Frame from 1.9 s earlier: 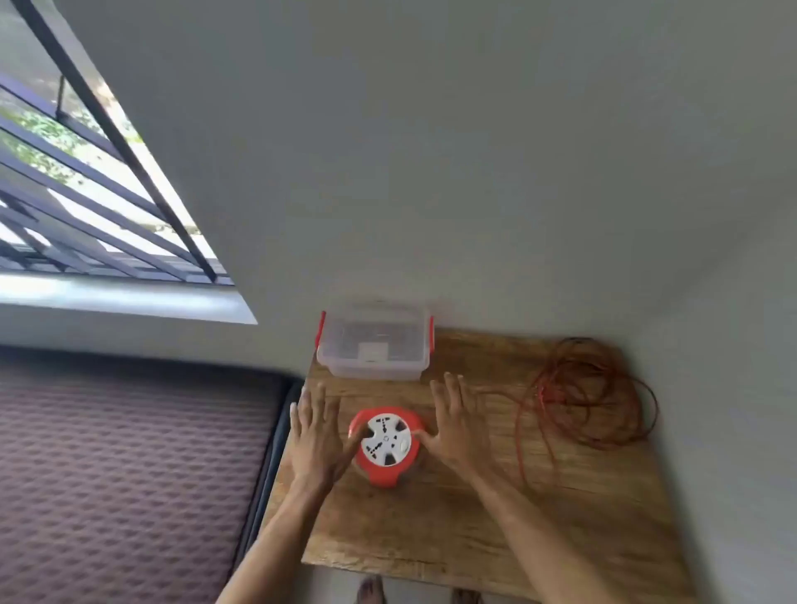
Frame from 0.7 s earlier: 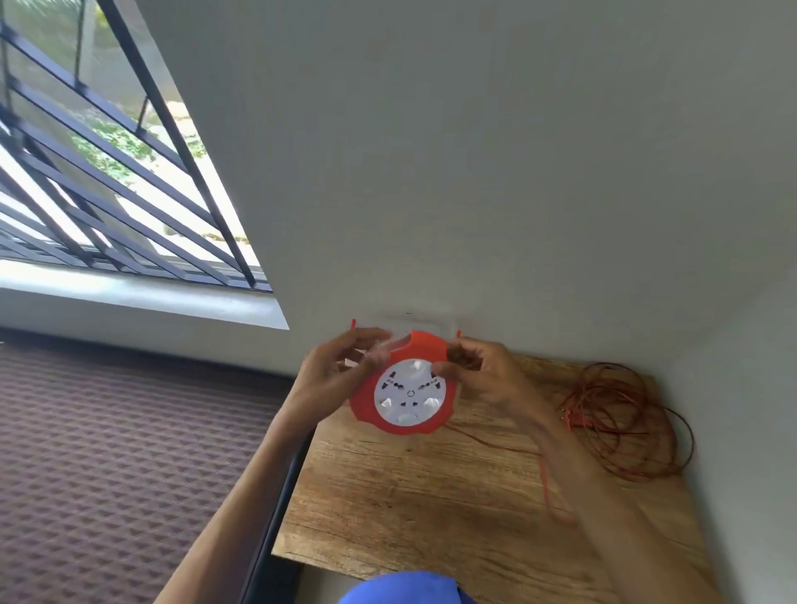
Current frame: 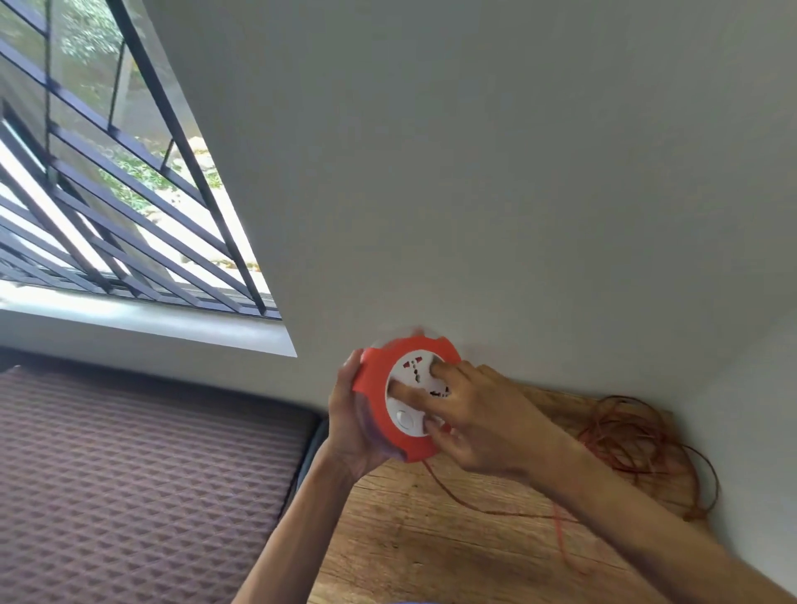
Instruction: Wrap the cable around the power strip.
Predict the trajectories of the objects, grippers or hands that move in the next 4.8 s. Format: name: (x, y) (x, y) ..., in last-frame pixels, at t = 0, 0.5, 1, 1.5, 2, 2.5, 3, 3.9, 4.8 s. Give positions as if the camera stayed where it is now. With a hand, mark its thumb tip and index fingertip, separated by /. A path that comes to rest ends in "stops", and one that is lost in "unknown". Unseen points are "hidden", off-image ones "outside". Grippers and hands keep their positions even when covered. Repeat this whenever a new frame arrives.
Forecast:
round orange and white power strip reel: (408, 395) (410, 371) (414, 381) (408, 369) (422, 373) (428, 374) (423, 373) (428, 356) (426, 350)
orange cable with plug: (635, 455) (634, 457) (634, 448) (632, 451) (630, 452) (634, 446) (628, 433) (627, 437) (622, 436)
left hand: (369, 345)/(425, 353) (398, 352)/(431, 340) (384, 349)/(414, 337) (375, 340)/(419, 336) (399, 343)/(436, 336) (401, 346)/(435, 338) (397, 340)/(438, 340) (406, 327)/(442, 322) (396, 318)/(441, 318)
right hand: (425, 422)/(393, 379) (432, 336)/(429, 377) (419, 406)/(411, 351) (416, 387)/(410, 345) (452, 338)/(444, 377) (432, 349)/(452, 370) (435, 393)/(416, 342) (456, 319)/(452, 360) (435, 359)/(435, 331)

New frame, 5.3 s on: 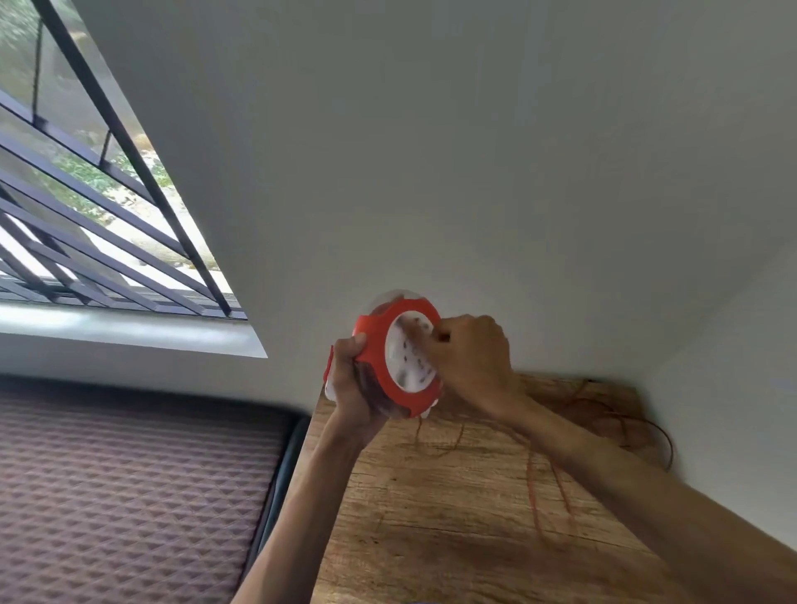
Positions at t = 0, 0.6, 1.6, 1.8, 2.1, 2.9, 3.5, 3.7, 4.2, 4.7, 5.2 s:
round orange and white power strip reel: (398, 355) (399, 354) (388, 341) (384, 342) (390, 350) (375, 344) (380, 338) (386, 343) (389, 352) (396, 349) (397, 354)
orange cable with plug: (589, 426) (550, 476) (542, 493) (541, 498) (533, 482) (525, 459) (524, 458) (525, 457) (532, 478) (559, 438) (557, 439)
left hand: (367, 325)/(409, 316) (372, 322)/(414, 317) (349, 307)/(399, 305) (346, 309)/(394, 305) (380, 329)/(413, 318) (337, 317)/(390, 311) (342, 310)/(383, 300) (353, 314)/(397, 307) (363, 327)/(405, 317) (373, 326)/(407, 314) (369, 330)/(409, 318)
right hand: (405, 322)/(426, 346) (399, 370)/(403, 320) (396, 366)/(389, 319) (394, 363)/(390, 314) (412, 312)/(409, 354) (382, 361)/(369, 314) (383, 356)/(380, 303) (383, 349)/(397, 308) (406, 375)/(394, 330) (391, 358)/(418, 339) (398, 366)/(416, 317)

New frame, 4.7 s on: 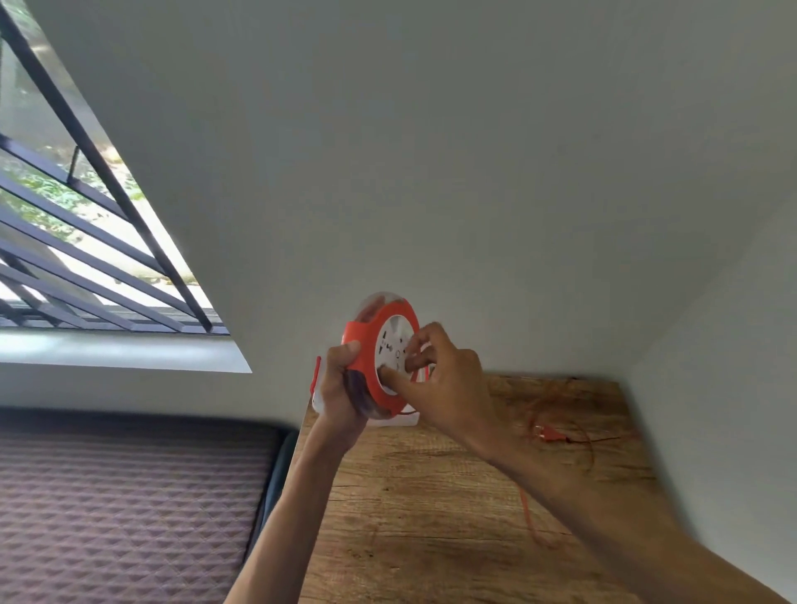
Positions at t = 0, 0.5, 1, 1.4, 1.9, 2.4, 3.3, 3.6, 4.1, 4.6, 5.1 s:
round orange and white power strip reel: (382, 356) (383, 361) (392, 360) (394, 360) (400, 375) (398, 374) (406, 383) (394, 379) (395, 386) (382, 367) (399, 375)
orange cable with plug: (545, 436) (544, 438) (549, 443) (555, 451) (552, 447) (533, 494) (530, 484) (526, 489) (521, 479) (470, 495) (464, 472)
left hand: (357, 334)/(391, 321) (354, 339)/(394, 325) (376, 344)/(409, 328) (371, 333)/(411, 319) (390, 357)/(425, 351) (369, 342)/(415, 341) (382, 348)/(426, 352) (368, 344)/(411, 349) (360, 347)/(409, 356) (353, 335)/(397, 336) (371, 350)/(414, 345)
right hand: (377, 366)/(404, 345) (385, 374)/(400, 324) (433, 348)/(418, 386) (408, 382)/(401, 329) (427, 346)/(413, 385) (405, 382)/(396, 335) (410, 346)/(440, 377) (411, 374)/(411, 356) (414, 402)/(384, 372) (403, 376)/(408, 351) (396, 339)/(414, 368)

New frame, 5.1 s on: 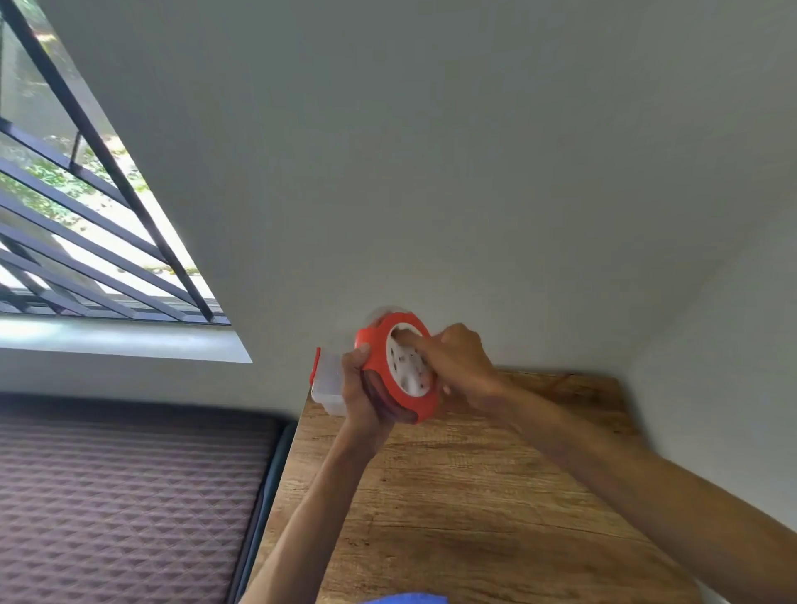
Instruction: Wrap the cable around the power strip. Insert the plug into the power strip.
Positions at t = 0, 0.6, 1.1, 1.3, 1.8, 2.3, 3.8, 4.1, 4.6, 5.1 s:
round orange and white power strip reel: (397, 365) (392, 369) (401, 358) (388, 346) (405, 363) (409, 356) (543, 354) (538, 348) (530, 359) (521, 361)
orange cable with plug: (461, 462) (455, 436) (459, 418) (430, 401) (453, 407) (474, 412) (612, 362) (609, 366) (597, 375) (579, 391)
left hand: (370, 339)/(413, 335) (358, 335)/(413, 341) (386, 333)/(424, 328) (364, 314)/(401, 319) (379, 333)/(420, 332) (370, 333)/(418, 326) (523, 325)/(544, 332) (512, 318)/(545, 324) (502, 334)/(533, 338) (490, 336)/(519, 336)
right hand: (395, 329)/(413, 359) (405, 385)/(387, 343) (426, 332)/(420, 366) (409, 359)/(405, 337) (398, 354)/(415, 337) (472, 352)/(467, 356) (669, 351)/(657, 345) (674, 364)/(660, 353) (625, 382)/(595, 366) (632, 374)/(626, 377)

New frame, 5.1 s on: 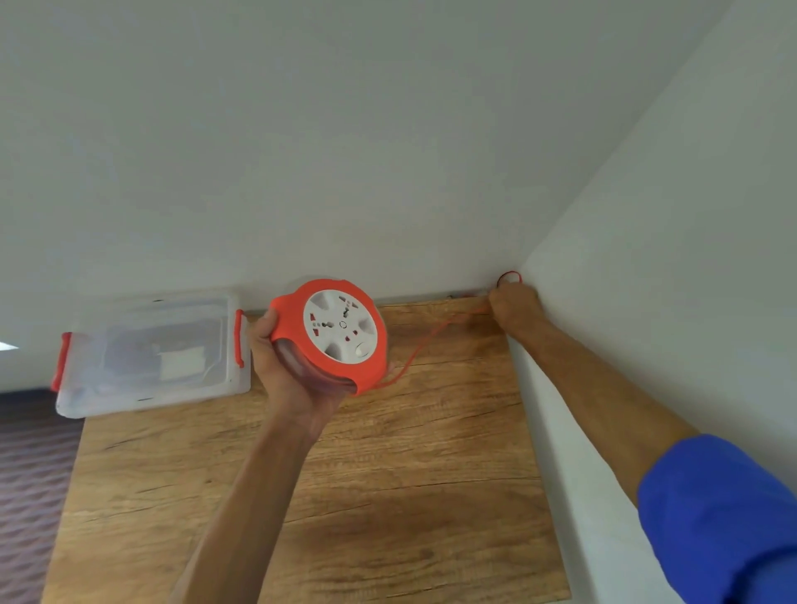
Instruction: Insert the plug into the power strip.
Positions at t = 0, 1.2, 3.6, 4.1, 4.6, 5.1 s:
round orange and white power strip reel: (330, 334) (351, 321) (102, 414) outside outside outside
orange cable with plug: (451, 320) (454, 317) (330, 367) outside outside outside
left hand: (275, 307)/(330, 294) (307, 293)/(359, 284) outside/(132, 347) outside outside outside
right hand: (506, 296)/(502, 297) (478, 294)/(486, 297) (362, 382)/(342, 355) outside outside outside

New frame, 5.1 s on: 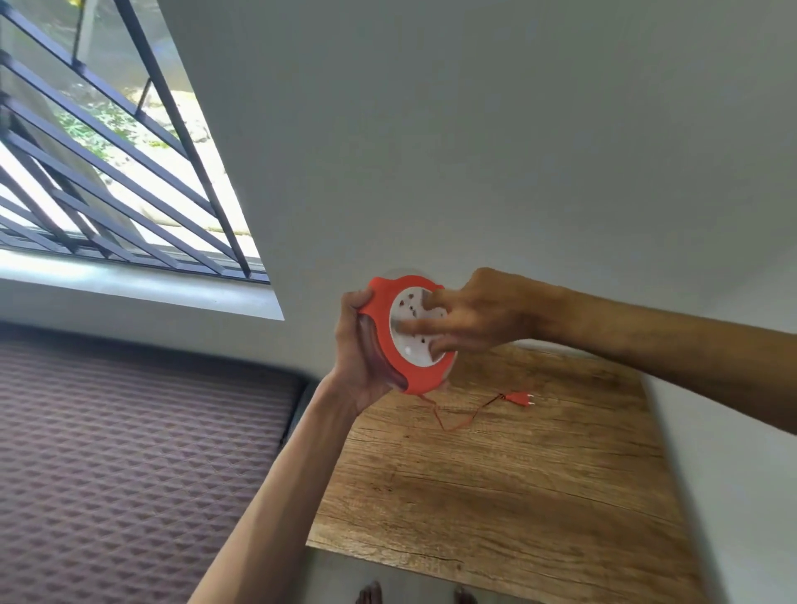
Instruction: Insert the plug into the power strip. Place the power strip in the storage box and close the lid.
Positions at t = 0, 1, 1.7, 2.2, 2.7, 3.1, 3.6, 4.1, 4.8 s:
round orange and white power strip reel: (410, 333) (427, 303) (464, 329) (488, 377) (492, 369) stops
orange cable with plug: (473, 415) (443, 354) (486, 394) (493, 426) hidden hidden hidden hidden hidden
clear lidded storage box with red latches: (402, 349) (402, 349) (402, 349) (402, 349) (399, 328) (400, 329) (403, 326) (406, 319) (408, 325)
left hand: (371, 285)/(436, 299) (413, 267)/(451, 285) (395, 300)/(405, 306) (364, 348)/(356, 346) (348, 312)/(346, 322) (339, 312)/(343, 316) (369, 305)/(358, 310) (338, 286)/(372, 304) (329, 302)/(365, 316)
right hand: (433, 342)/(397, 317) (439, 265)/(443, 306) (479, 333)/(485, 339) (497, 385)/(505, 394) (443, 328)/(445, 332) (459, 331)/(452, 330) (440, 325)/(451, 325) (462, 323)/(454, 318) (476, 333)/(467, 321)

